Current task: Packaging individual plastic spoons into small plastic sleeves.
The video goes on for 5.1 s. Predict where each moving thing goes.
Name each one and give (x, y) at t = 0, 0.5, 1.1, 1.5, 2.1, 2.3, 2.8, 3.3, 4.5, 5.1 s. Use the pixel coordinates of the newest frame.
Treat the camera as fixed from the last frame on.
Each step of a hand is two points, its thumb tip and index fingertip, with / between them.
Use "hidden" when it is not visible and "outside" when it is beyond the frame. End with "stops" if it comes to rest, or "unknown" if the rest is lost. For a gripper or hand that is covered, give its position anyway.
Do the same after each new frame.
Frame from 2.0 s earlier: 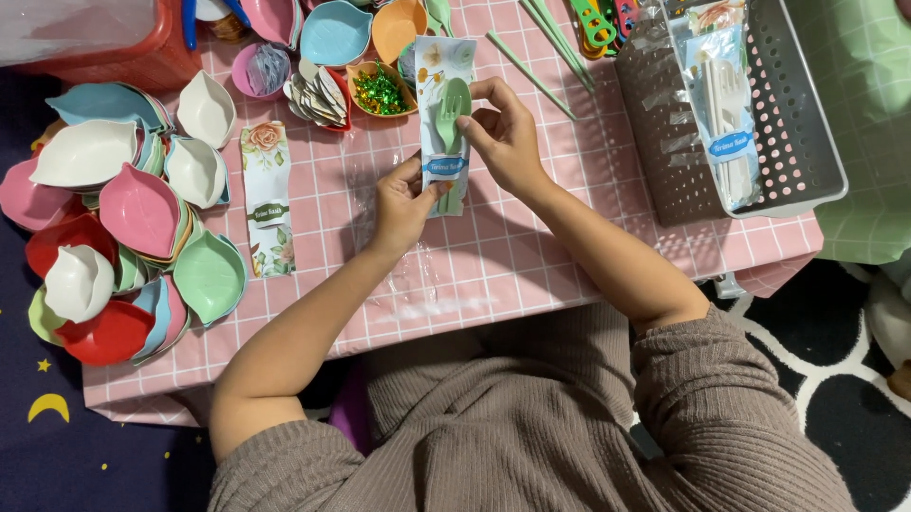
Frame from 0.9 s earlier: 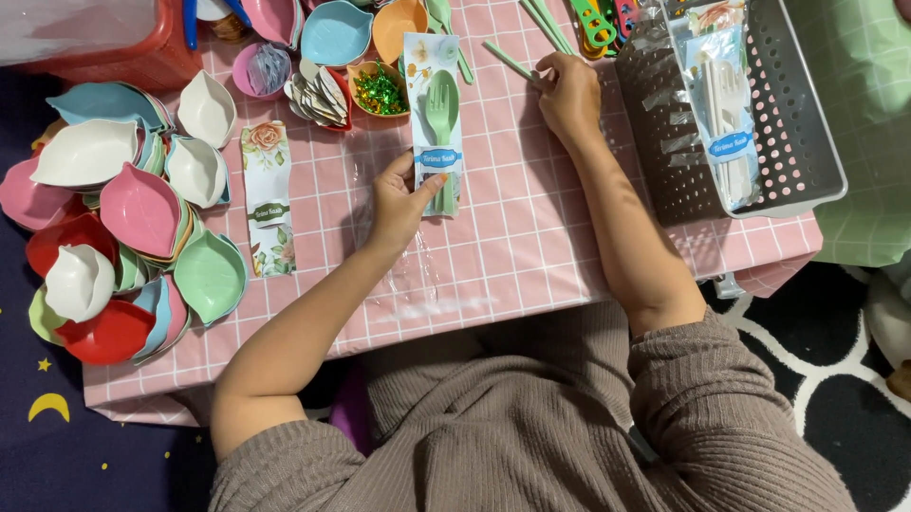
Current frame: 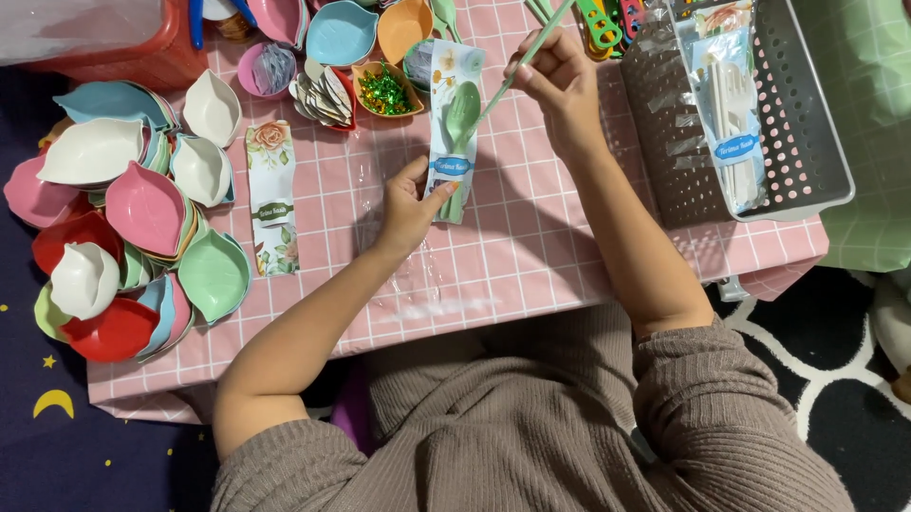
floral card with green spoon and fork: (454, 132) (465, 138) (467, 141) (470, 140) (469, 142) (467, 141) (464, 139) (465, 137) (409, 110) (413, 109)
green chopstick: (524, 61) (525, 50) (513, 56) (504, 70) (487, 93) (474, 108) (463, 124) (461, 128) (403, 103) (406, 103)
green chopstick: (563, 43) (563, 43) (563, 43) (563, 43) (563, 43) (563, 43) (563, 43) (563, 43) (502, 32) (496, 25)
green chopstick: (571, 42) (571, 42) (571, 42) (571, 42) (571, 42) (571, 42) (571, 42) (571, 42) (509, 32) (503, 19)
left hand: (456, 184)/(453, 169) (462, 190)/(461, 163) (463, 191)/(459, 154) (462, 191)/(455, 150) (463, 192)/(457, 153) (462, 191)/(459, 153) (462, 190)/(453, 150) (461, 190)/(453, 150) (422, 163)/(401, 128) (424, 162)/(405, 128)
right hand: (514, 70)/(524, 54) (498, 79)/(497, 72) (485, 91)/(509, 37) (491, 83)/(537, 6) (478, 94)/(509, 28) (467, 112)/(485, 47) (457, 126)/(469, 63) (455, 130)/(464, 70) (505, 90)/(493, 67) (454, 81)/(450, 51)

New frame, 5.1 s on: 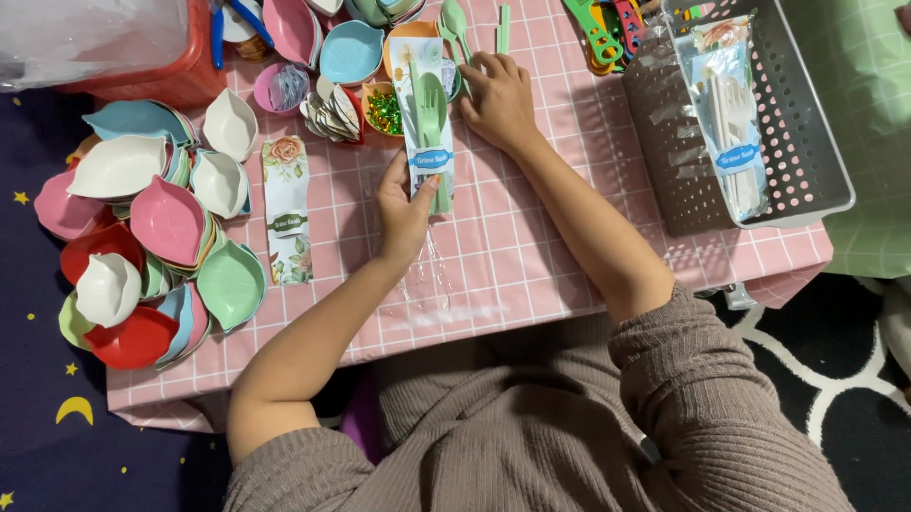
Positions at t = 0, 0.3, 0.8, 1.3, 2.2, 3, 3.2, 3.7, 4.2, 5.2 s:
floral card with green spoon and fork: (424, 125) (428, 126) (430, 129) (435, 132) (451, 138) (479, 152) stops
green chopstick: (419, 119) (421, 122) (426, 125) (431, 128) (444, 134) hidden hidden hidden hidden (465, 151)
green chopstick: hidden hidden (525, 45) (506, 61) (534, 61) (513, 49) (498, 61) (485, 66) (492, 64) (476, 121)
green chopstick: (500, 46) (500, 46) (519, 55) (503, 66) (516, 53) stops
green chopstick: (507, 38) (507, 38) (528, 51) (512, 65) (532, 101) stops
green plastic spoon: (461, 37) (477, 36) (485, 43) stops
green plastic fork: (453, 46) (472, 44) (482, 52) stops
left hand: (435, 176)/(417, 143) (438, 178)/(424, 147) (439, 180)/(426, 147) (442, 182)/(423, 147) (455, 188)/(438, 152) (471, 205)/(460, 161) (472, 204)/(461, 159) (471, 201)/(455, 157) (469, 201)/(452, 156) (467, 199)/(448, 154)
right hand: (463, 98)/(459, 69) (481, 84)/(470, 71) (519, 69)/(529, 51) (535, 93)/(521, 53) (538, 61)/outside (487, 69)/outside (472, 84)/outside (460, 102)/(501, 14) (481, 65)/(503, 20) (478, 69)/(479, 61)

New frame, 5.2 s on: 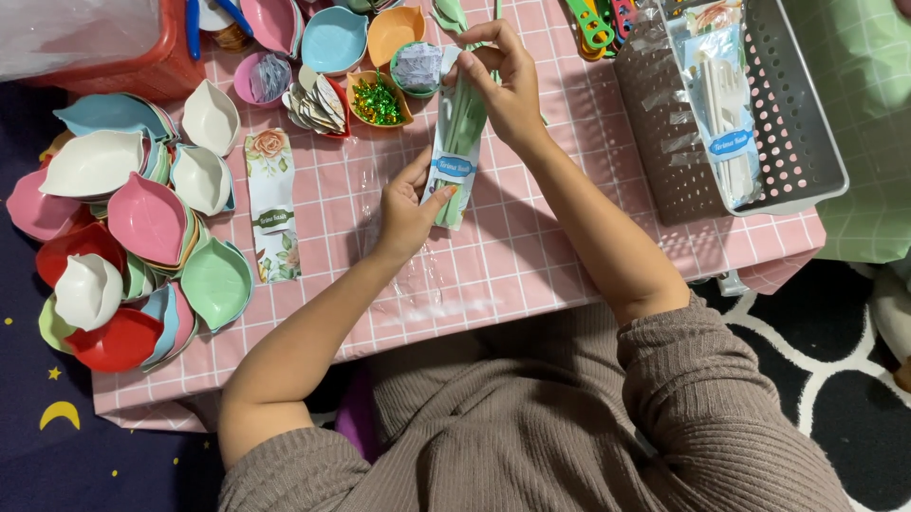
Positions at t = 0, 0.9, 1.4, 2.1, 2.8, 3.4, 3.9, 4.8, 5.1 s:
floral card with green spoon and fork: (460, 139) (453, 133) (449, 128) (444, 126) (424, 116) (443, 94) (447, 88) stops
green chopstick: (451, 139) (443, 136) (439, 121) (429, 121) (410, 112) (429, 81) (434, 73) stops
green chopstick: (461, 108) (451, 117) (448, 117) (436, 120) (417, 108) (436, 79) (443, 71) stops
left hand: (455, 190)/(434, 143) (449, 184)/(429, 142) (446, 180)/(425, 140) (446, 178)/(444, 162) (438, 167)/(435, 154) (454, 191)/(437, 137) (448, 183)/(442, 148) (445, 180)/(437, 142) (440, 168)/(397, 124)
right hand: (461, 53)/(463, 45) (447, 68)/(447, 62) (463, 53)/(476, 7) (439, 95)/(438, 38) (416, 132)/(415, 72) (431, 105)/(438, 49) (436, 94)/(445, 41) (434, 96)/(446, 31) (432, 97)/(444, 33)

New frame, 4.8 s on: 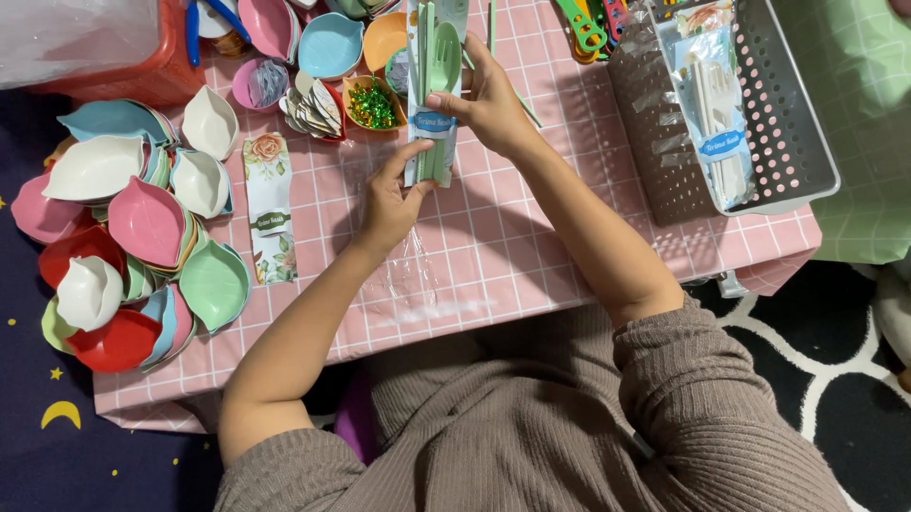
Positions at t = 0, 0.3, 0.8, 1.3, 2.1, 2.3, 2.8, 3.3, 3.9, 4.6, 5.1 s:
floral card with green spoon and fork: (434, 90) (432, 87) (430, 98) (493, 71) (494, 74) (486, 82) (485, 98) (482, 97) (523, 108) (483, 126) (467, 159)
green chopstick: (423, 77) (421, 78) (415, 93) (481, 64) (484, 70) (479, 70) (479, 85) (474, 81) hidden hidden hidden
green chopstick: (430, 74) (428, 75) (421, 91) (488, 62) (491, 67) (485, 68) (487, 83) (483, 79) hidden hidden hidden
clear plastic sleeve: (389, 242) (389, 242) (389, 242) (381, 232) (357, 213) (333, 180) (231, 62) (390, 109) (472, 197) (462, 150) (430, 193)
left hand: (437, 182)/(428, 145) (431, 171)/(388, 128) (436, 174)/(428, 162) (377, 142)/(381, 138) (362, 180)/(325, 135) (329, 151)/(317, 120) (293, 102)/(214, 73) (391, 182)/(382, 158) (465, 195)/(469, 195) (418, 98)/(417, 62) (383, 107)/(345, 65)
right hand: (424, 100)/(435, 36) (422, 101)/(433, 38) (416, 123)/(430, 47) (477, 84)/(512, 19) (486, 86)/(486, 52) (485, 94)/(478, 74) (486, 110)/(473, 97) (483, 108)/(457, 78) (535, 126)/(509, 118) (492, 154)/(481, 133) (481, 178)/(455, 163)

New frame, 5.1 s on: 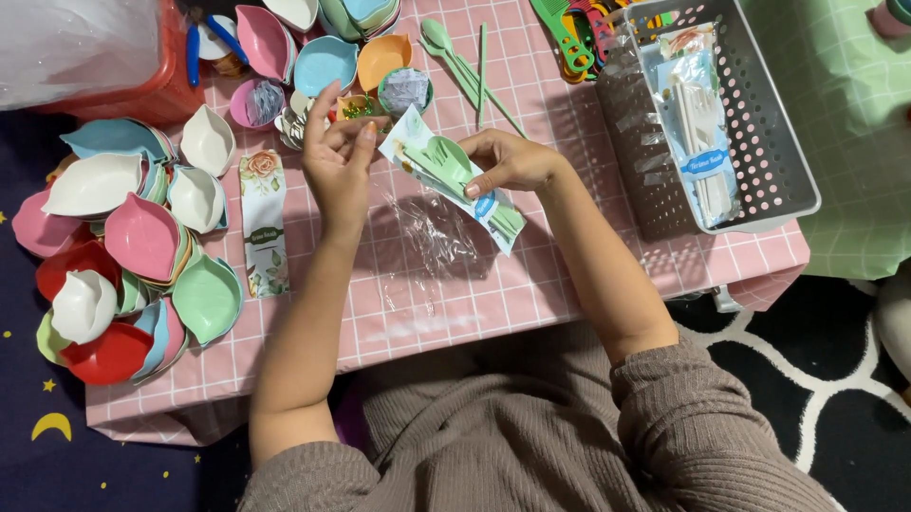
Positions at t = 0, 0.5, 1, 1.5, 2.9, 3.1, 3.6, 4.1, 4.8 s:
floral card with green spoon and fork: (455, 178) (476, 137) (459, 162) (470, 154) (469, 164) (469, 165) (466, 165) (479, 142) (438, 67)
clear plastic sleeve: (420, 210) (428, 213) (435, 213) (443, 216) (445, 219) (449, 220) (455, 223) (461, 224) (474, 248)
left hand: (373, 128)/(336, 88) (406, 143)/(394, 135) (403, 138)/(397, 140) (401, 137)/(401, 143) (400, 142)/(402, 138) (397, 143)/(401, 142) (411, 153)/(406, 161) (409, 154)/(406, 150) (435, 175)/(433, 176)
right hand: (470, 196)/(444, 181) (479, 156)/(475, 138) (469, 184)/(456, 165) (479, 176)/(466, 159) (485, 184)/(469, 172) (484, 184)/(470, 173) (482, 186)/(463, 173) (490, 165)/(481, 153) (441, 37)/(440, 24)

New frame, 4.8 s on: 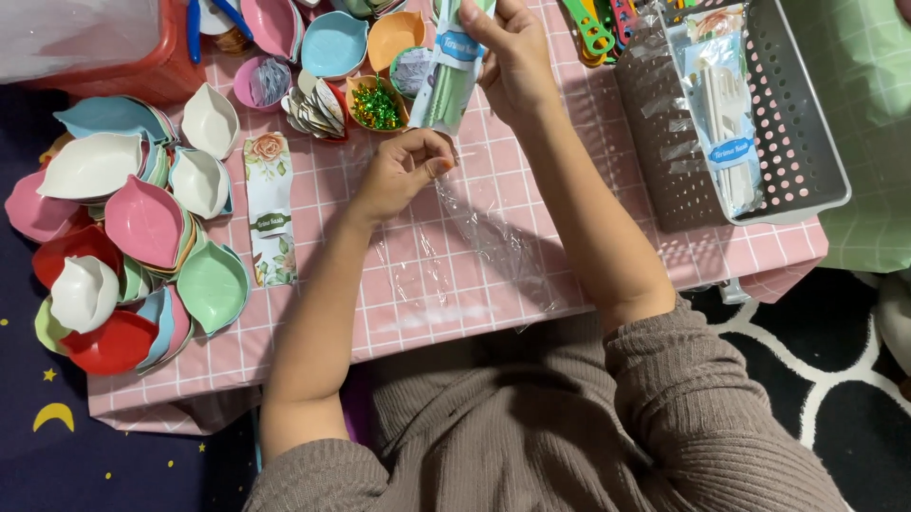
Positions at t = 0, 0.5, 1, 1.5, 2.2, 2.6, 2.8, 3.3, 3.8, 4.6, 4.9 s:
floral card with green spoon and fork: (458, 46) (465, 51) (473, 56) (463, 66) (445, 79) (434, 96) (437, 99) (442, 98) (446, 92) (435, 100) (430, 106)
green chopstick: hidden hidden hidden hidden hidden hidden hidden (425, 83) (430, 75) (413, 92) (408, 98)
green chopstick: hidden hidden hidden hidden hidden hidden hidden (430, 82) (437, 74) (421, 88) (415, 94)
clear plastic sleeve: (491, 238) (472, 243) (475, 243) (450, 244) (433, 228) (421, 222) (421, 223) (418, 220) (415, 212) (406, 213) (402, 214)
left hand: (452, 160)/(450, 162) (450, 160)/(448, 157) (448, 155)/(446, 155) (446, 149)/(442, 152) (434, 133)/(429, 134) (418, 120)/(415, 126) (417, 121)/(414, 124) (416, 118)/(413, 119) (426, 131)/(400, 89) (418, 125)/(398, 94) (414, 123)/(395, 87)
right hand: (464, 12)/outside (468, 23)/(469, 7) (469, 40)/(469, 22) (455, 52)/(459, 39) (434, 74)/(443, 58) (419, 105)/(420, 82) (439, 66)/(440, 82) (435, 76)/(441, 70) (443, 68)/(456, 69) (425, 84)/(432, 73) (419, 89)/(426, 78)

